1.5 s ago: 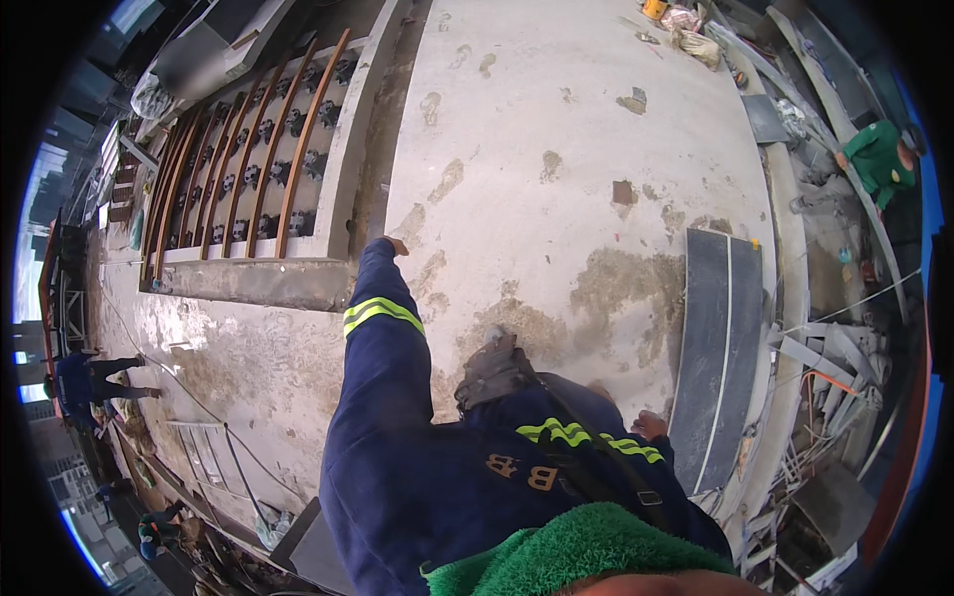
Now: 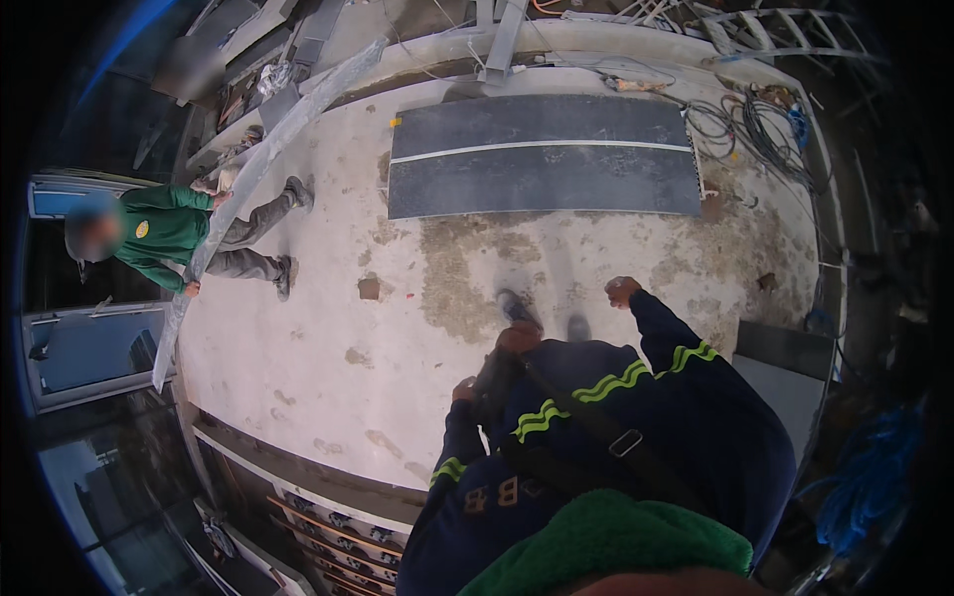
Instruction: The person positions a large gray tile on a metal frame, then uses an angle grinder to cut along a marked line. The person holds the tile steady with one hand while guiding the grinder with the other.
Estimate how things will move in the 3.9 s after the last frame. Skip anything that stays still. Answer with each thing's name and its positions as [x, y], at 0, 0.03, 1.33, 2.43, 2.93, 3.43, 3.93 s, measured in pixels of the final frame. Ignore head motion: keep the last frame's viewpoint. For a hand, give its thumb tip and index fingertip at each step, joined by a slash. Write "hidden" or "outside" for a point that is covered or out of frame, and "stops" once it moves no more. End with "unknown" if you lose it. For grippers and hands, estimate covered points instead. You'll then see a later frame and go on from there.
left hand: [479, 376]/[477, 378] [479, 372]/[477, 373] [535, 218]/[514, 215] [761, 25]/[754, 9] unknown
right hand: [603, 283]/[601, 285] [601, 283]/[600, 285] [640, 108]/[605, 124] [703, 190]/[704, 198] [735, 192]/[730, 200] [754, 234]/[753, 234] [814, 241]/[807, 244]

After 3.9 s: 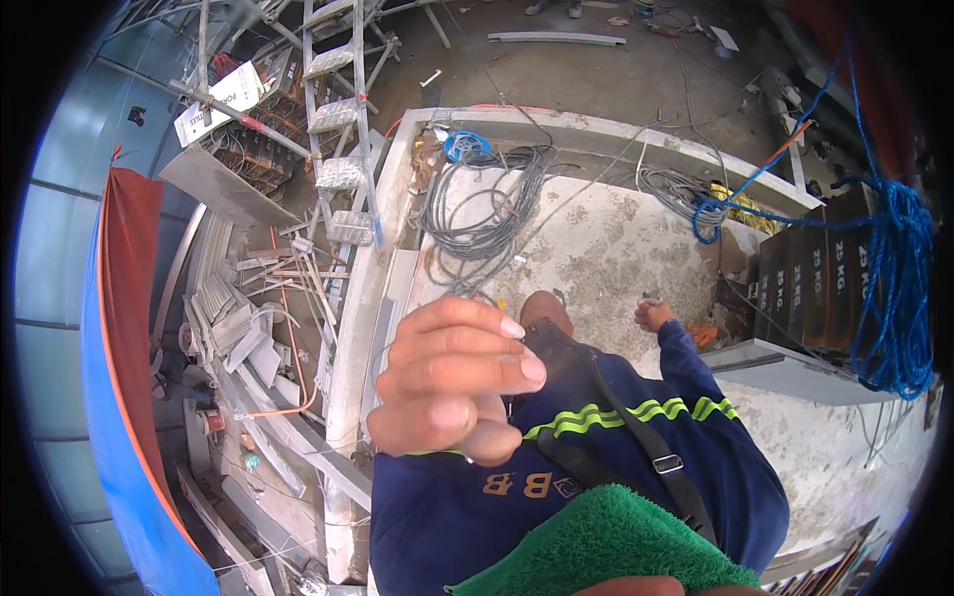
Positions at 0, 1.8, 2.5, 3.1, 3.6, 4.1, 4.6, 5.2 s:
left hand: [517, 424]/[471, 371] [523, 141]/[516, 144] [562, 32]/[559, 37] [611, 38]/[608, 42] [632, 1]/[627, 6] outside outside/[673, 3] outside/[673, 6]
right hand: [637, 299]/[635, 303] outside [699, 124]/[696, 127] [693, 32]/[692, 36] [711, 26]/[712, 31] [693, 12]/[694, 15] [666, 19]/[670, 24] [672, 14]/[672, 20]

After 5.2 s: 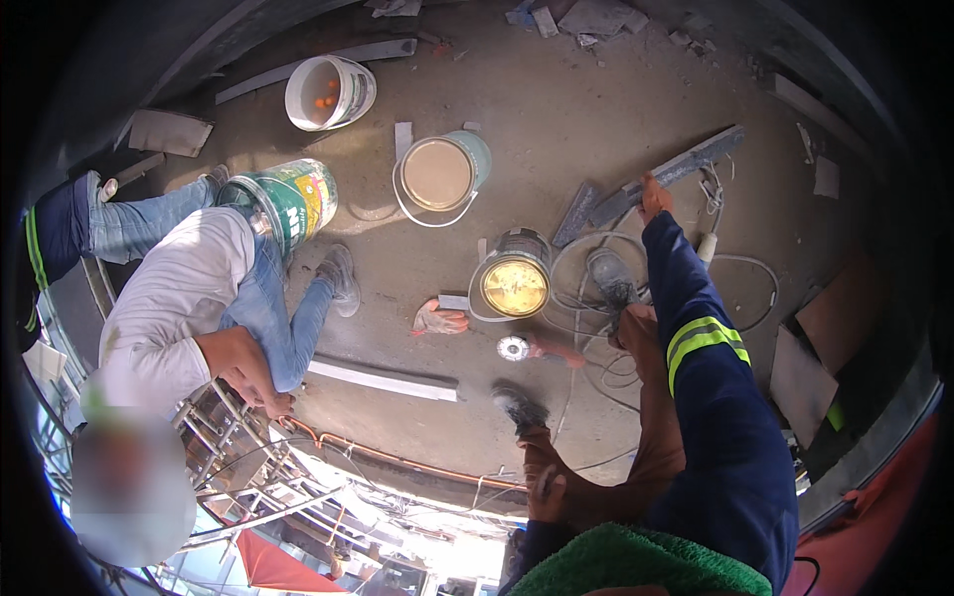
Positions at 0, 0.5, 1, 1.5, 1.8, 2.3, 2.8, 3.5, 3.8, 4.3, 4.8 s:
short gray flat strip: [668, 173] [728, 212] [460, 507] [413, 584] [409, 588] [411, 587] [442, 592] [433, 589] [422, 580] [409, 551] [426, 536]
left hand: [563, 477]/[552, 466] [561, 488]/[549, 474] [474, 524]/[474, 508] [440, 572]/[443, 553] [437, 579]/[436, 570] [438, 583]/[436, 576] outside/[463, 594] [452, 592]/[452, 586] [436, 583]/[437, 576] [443, 579]/[448, 574] [451, 559]/[456, 555]
right hand: [647, 168]/[639, 181] [714, 233]/[710, 229] [508, 533]/[509, 508] [401, 581]/[404, 568] [386, 582]/[393, 572] [387, 577]/[387, 571] [403, 581]/[400, 577] [426, 586]/[430, 580] [415, 573]/[417, 569] [401, 548]/[405, 541] [422, 536]/[426, 529]

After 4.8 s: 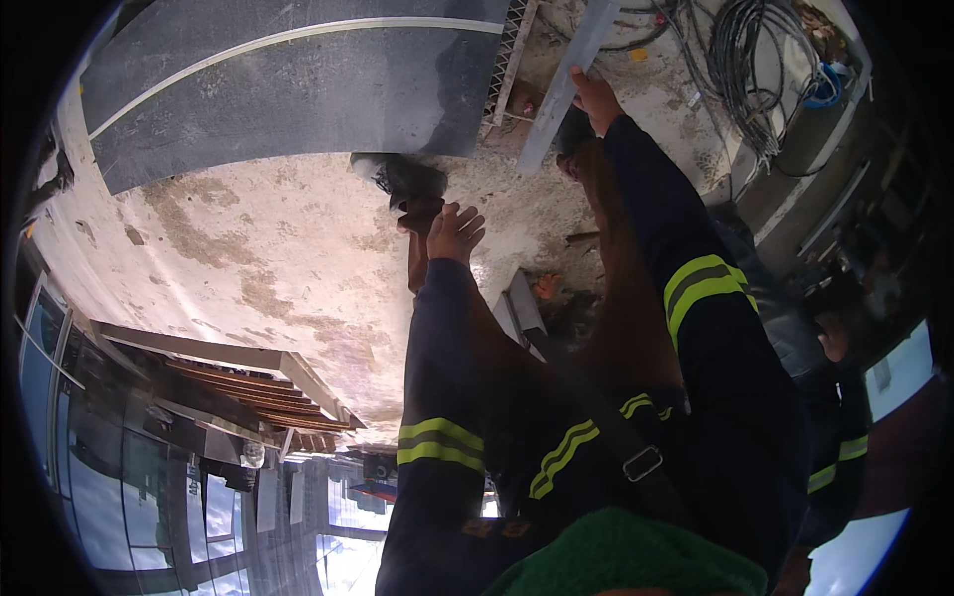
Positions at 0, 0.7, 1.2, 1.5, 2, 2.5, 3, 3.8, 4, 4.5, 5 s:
large gray tile with white tape line: [291, 74] [291, 74] [291, 74] [291, 74] [291, 74] [291, 74] [291, 74] [291, 74] [291, 74] [402, 41] [412, 30]
short gray flat strip: [566, 82] [402, 172] [435, 243] [451, 259] [468, 237] [572, 178] [594, 76] [513, 50] stops
left hand: [446, 205]/[456, 205] [408, 266]/[408, 257] [467, 295]/[478, 281] [486, 304]/[494, 289] [527, 322]/[548, 288] [542, 209]/[508, 199] [580, 161]/[569, 163] [504, 126]/[480, 140] [503, 125]/[480, 138] [504, 121]/[490, 131] [530, 75]/[531, 77]
right hand: [570, 64]/[569, 69] [430, 125]/[439, 121] [645, 33]/[652, 27] [588, 41]/[583, 29] [583, 13]/[586, 12] [602, 32]/[604, 22] outside outside outside outside outside

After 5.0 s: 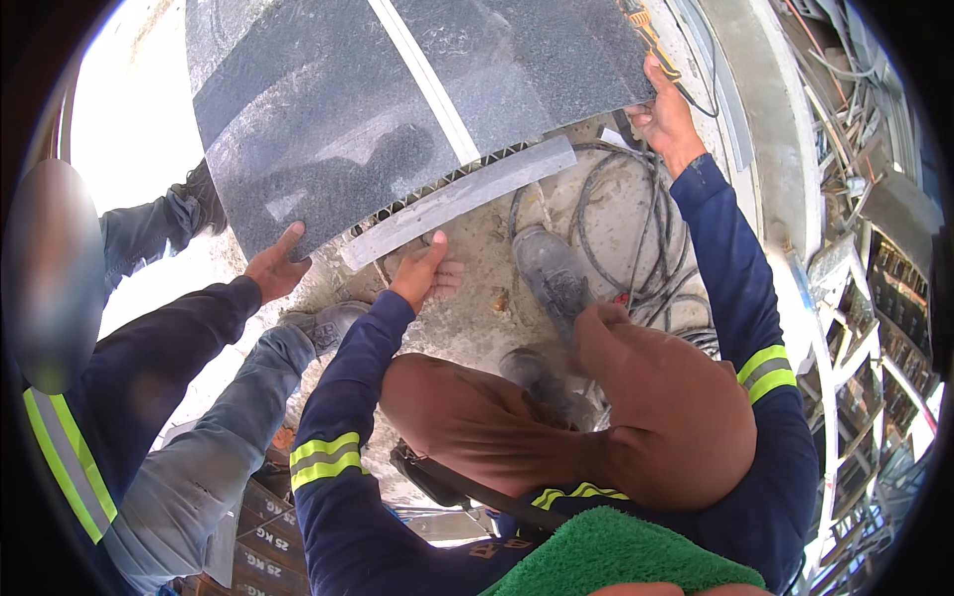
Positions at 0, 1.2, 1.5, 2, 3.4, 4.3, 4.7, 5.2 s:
large gray tile with white tape line: [410, 89] [403, 98] [403, 84] [420, 11] outside stops
orange angle grinder: [644, 30] [644, 30] [644, 30] [644, 30] [815, 102] hidden hidden hidden
left hand: [441, 241]/[442, 246] [259, 277]/[277, 260] [297, 269]/[309, 237] [497, 308]/[497, 278] outside unknown
right hand: [650, 57]/[639, 63] [633, 69]/[614, 80] [628, 69]/[614, 79] [609, 75]/[591, 102] [834, 319]/[832, 265] unknown

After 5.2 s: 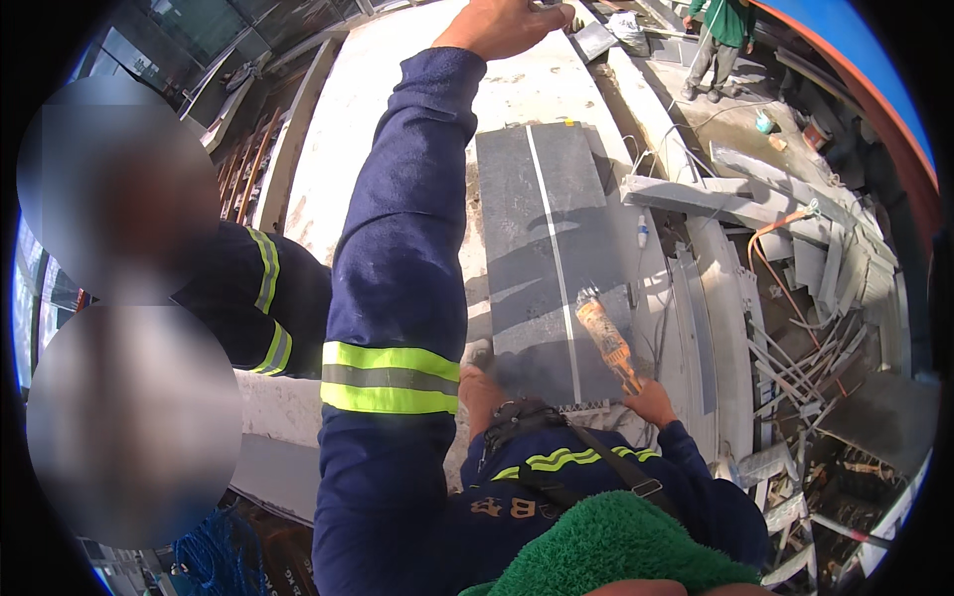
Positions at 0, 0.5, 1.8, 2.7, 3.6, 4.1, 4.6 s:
orange angle grinder: [605, 337] [554, 280] [490, 159] [473, 120] [481, 135] [477, 138] [486, 149]
left hand: [558, 28]/outside [304, 79]/[311, 66] [412, 134]/[420, 138] [437, 15]/[434, 9] [485, 125]/[494, 140] [482, 130]/[487, 143] [488, 136]/[494, 147]
right hand: [626, 399]/[635, 390] [551, 344]/[562, 341] [482, 210]/[499, 215] [475, 162]/[488, 164] [474, 159]/[477, 172] [475, 155]/[473, 165] [491, 168]/[488, 175]

